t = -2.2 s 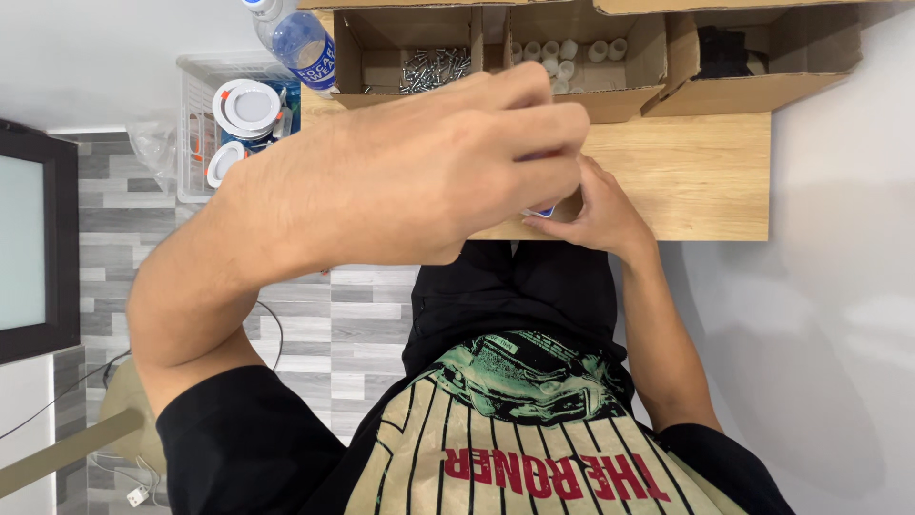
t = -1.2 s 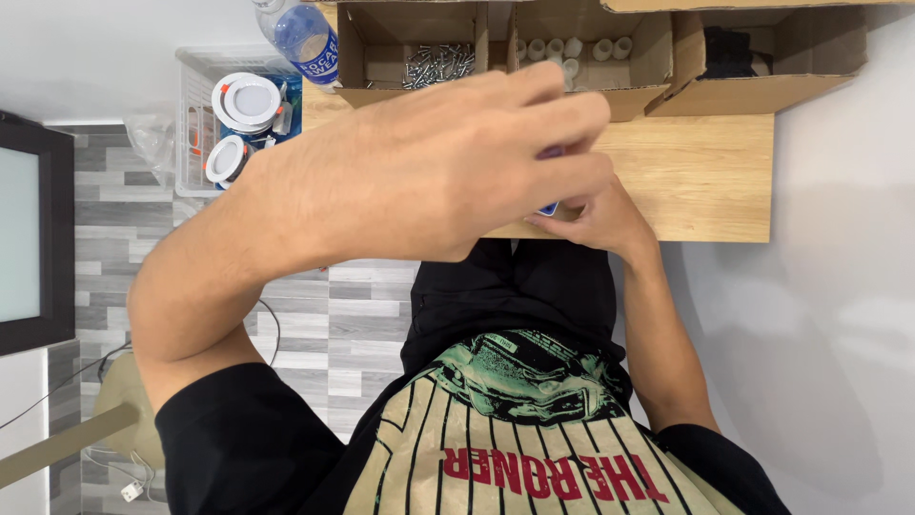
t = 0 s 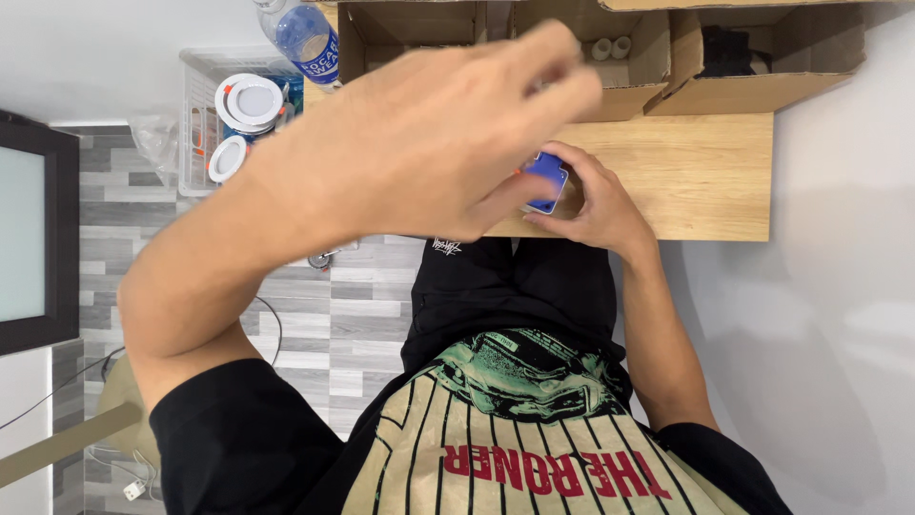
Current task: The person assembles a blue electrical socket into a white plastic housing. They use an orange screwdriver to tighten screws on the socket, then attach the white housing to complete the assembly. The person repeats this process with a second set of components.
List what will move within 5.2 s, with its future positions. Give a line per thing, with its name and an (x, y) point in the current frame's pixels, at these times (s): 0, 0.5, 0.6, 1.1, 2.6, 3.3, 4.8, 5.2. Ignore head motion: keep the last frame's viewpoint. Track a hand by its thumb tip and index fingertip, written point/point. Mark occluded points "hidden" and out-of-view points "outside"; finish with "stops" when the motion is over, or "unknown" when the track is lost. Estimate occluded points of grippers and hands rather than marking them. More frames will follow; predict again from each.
blue socket with white housing: (542, 183) (543, 201) (544, 204) (539, 187) (547, 190) (542, 189) (543, 178) (541, 163)
left hand: (536, 167)/(553, 108) (488, 160)/(535, 168) (492, 154)/(528, 177) (581, 153)/(535, 87) (574, 179)/(587, 99) (579, 164)/(578, 93) (524, 166)/(539, 113) (482, 163)/(556, 130)
right hand: (528, 217)/(538, 154) (528, 216)/(548, 167) (528, 215)/(548, 177) (529, 217)/(538, 153) (532, 218)/(546, 144) stops

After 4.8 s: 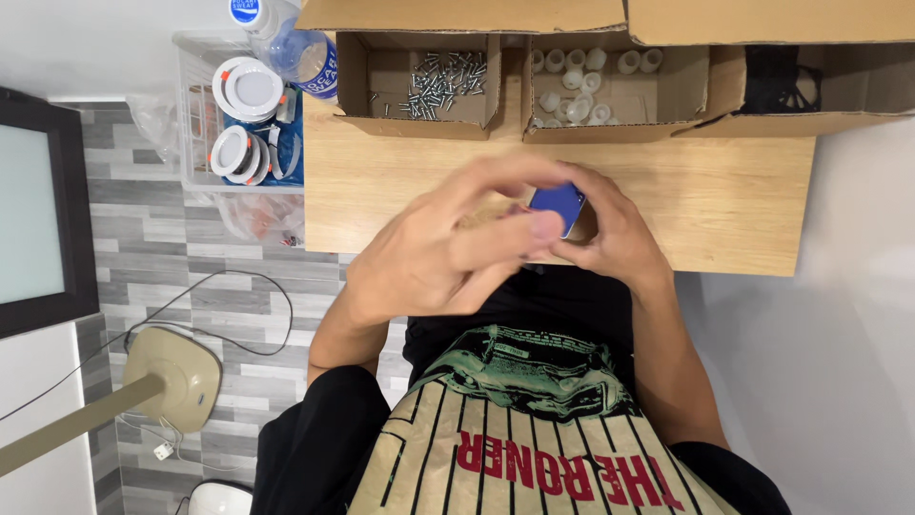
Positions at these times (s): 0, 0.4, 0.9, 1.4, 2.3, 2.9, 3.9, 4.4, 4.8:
blue socket with white housing: (556, 206) (554, 189) (559, 223) (533, 214) (556, 202) (558, 202) (554, 207) (558, 206) (551, 201)
orange screwdriver: hidden hidden (551, 227) (558, 202) (469, 237) (474, 238) (558, 140) (488, 64) (489, 61)
left hand: (536, 240)/(554, 216) (490, 218)/(573, 204) (525, 214)/(570, 187) (567, 229)/(584, 144) (512, 223)/(522, 221) (520, 242)/(527, 219) (562, 247)/(549, 213) (579, 237)/(584, 189) (581, 227)/(572, 179)
right hand: (545, 237)/(557, 167) (545, 233)/(558, 169) (547, 236)/(558, 167) (551, 235)/(559, 208) (541, 230)/(557, 159) (538, 235)/(560, 157) (612, 179)/(632, 145) (523, 78)/(532, 53) (519, 76)/(531, 49)

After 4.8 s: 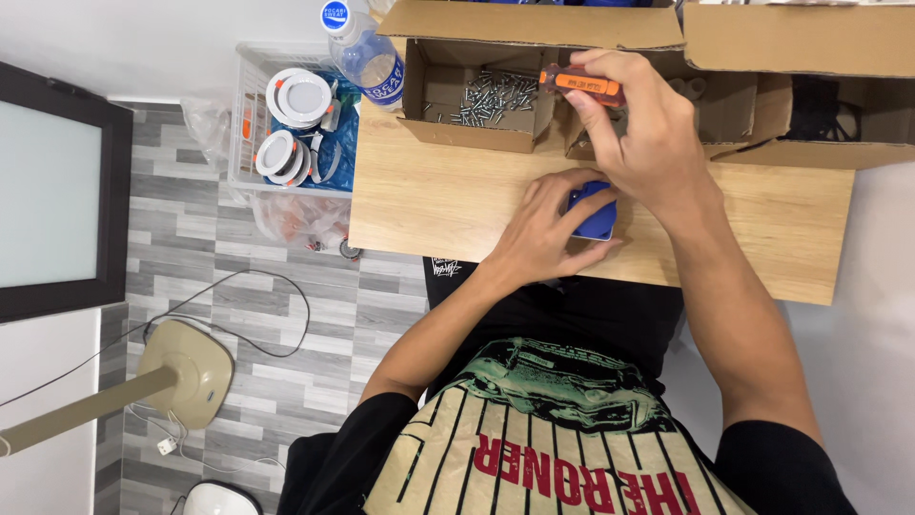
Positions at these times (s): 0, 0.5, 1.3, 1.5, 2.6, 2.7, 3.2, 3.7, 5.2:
blue socket with white housing: (592, 212) (590, 212) (581, 212) (581, 212) (581, 212) (586, 213) (591, 226) (597, 233) (592, 242)
orange screwdriver: (550, 77) (606, 93) (702, 232) (689, 235) (761, 281) (766, 265) (747, 219) (716, 199) (712, 209)
small silver screw: hidden (505, 64) (526, 198) (518, 209) (581, 263) (604, 254) (636, 228) (645, 223) (631, 228)
left hand: (618, 239)/(614, 192) (617, 242)/(598, 184) (542, 214)/(536, 187) (534, 216)/(530, 201) (581, 264)/(596, 243) (572, 257)/(608, 221) (597, 257)/(607, 205) (612, 266)/(613, 207) (612, 278)/(619, 221)
right hand: (577, 92)/(591, 68) (651, 111)/(676, 86) (805, 256)/(825, 237) (793, 257)/(812, 237) (889, 290)/(807, 254) (903, 279)/(837, 235) (829, 225)/(906, 150) (751, 191)/(833, 93) (716, 159)/(784, 146)

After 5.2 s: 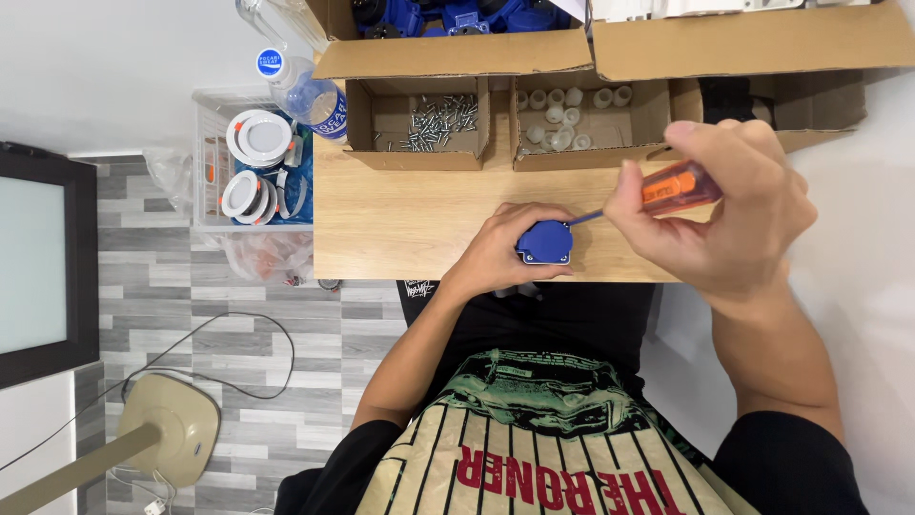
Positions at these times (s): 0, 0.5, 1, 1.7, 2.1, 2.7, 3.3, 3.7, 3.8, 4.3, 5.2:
orange screwdriver: (636, 199) (621, 208) (607, 194) (607, 200) (604, 201) (611, 200) (615, 194) (619, 198) (617, 208) (610, 206) (622, 213)
right hand: (635, 153)/(684, 135) (663, 211)/(647, 178) (569, 219)/(648, 138) (615, 209)/(648, 140) (611, 213)/(633, 136) (584, 201)/(633, 152) (591, 210)/(640, 146) (637, 209)/(646, 137) (654, 215)/(629, 162) (572, 214)/(635, 176) (599, 201)/(657, 160)

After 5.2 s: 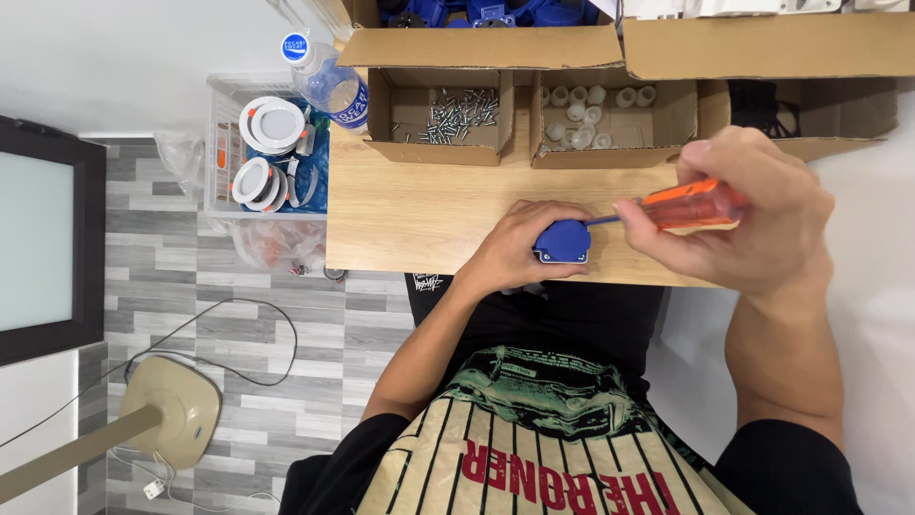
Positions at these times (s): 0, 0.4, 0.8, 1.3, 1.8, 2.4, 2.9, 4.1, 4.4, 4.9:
blue socket with white housing: (562, 242) (562, 242) (563, 241) (563, 242) (563, 241) (564, 242) (572, 245) (570, 246) (556, 241) (553, 218)
orange screwdriver: (646, 213) (642, 206) (645, 205) (641, 217) (639, 206) (636, 212) (633, 208) (666, 224) (659, 218) (643, 209)
left hand: (585, 274)/(587, 220) (585, 275)/(586, 220) (585, 275)/(587, 220) (587, 274)/(587, 220) (587, 274)/(588, 220) (588, 274)/(589, 220) (602, 261)/(583, 213) (599, 268)/(567, 224) (574, 250)/(552, 208) (570, 257)/(540, 198)
right hand: (622, 200)/(686, 161) (681, 213)/(680, 154) (622, 206)/(687, 158) (675, 233)/(671, 174) (647, 216)/(687, 148) (650, 224)/(685, 164) (618, 208)/(703, 159) (640, 223)/(649, 201) (623, 220)/(634, 202) (599, 216)/(610, 195)

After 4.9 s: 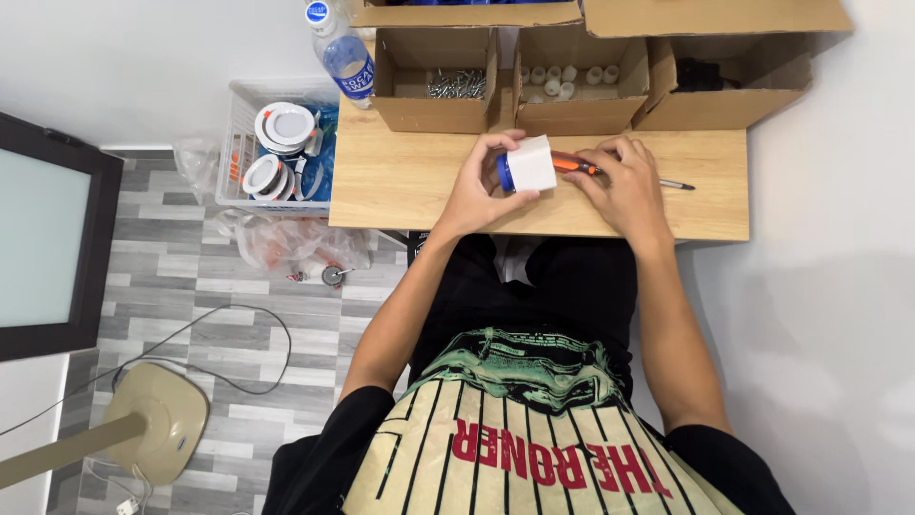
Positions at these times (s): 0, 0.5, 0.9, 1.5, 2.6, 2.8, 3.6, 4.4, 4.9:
blue socket with white housing: (526, 166) (546, 180) (552, 175) (550, 170) stops
left hand: (541, 200)/(515, 150) (543, 199)/(544, 182) (557, 211)/(532, 135) (552, 189)/(542, 134) (539, 181)/(525, 123) (542, 184)/(535, 136) (548, 193)/(541, 140) (546, 180)/(543, 139) (548, 195)/(535, 136)
right hand: (570, 178)/(578, 159) (576, 171)/(579, 146) (557, 194)/(576, 143) (557, 200)/(566, 150) (555, 197)/(574, 146) (547, 200)/(574, 136) (559, 207)/(575, 145) (540, 195)/(558, 141) (551, 199)/(565, 133)

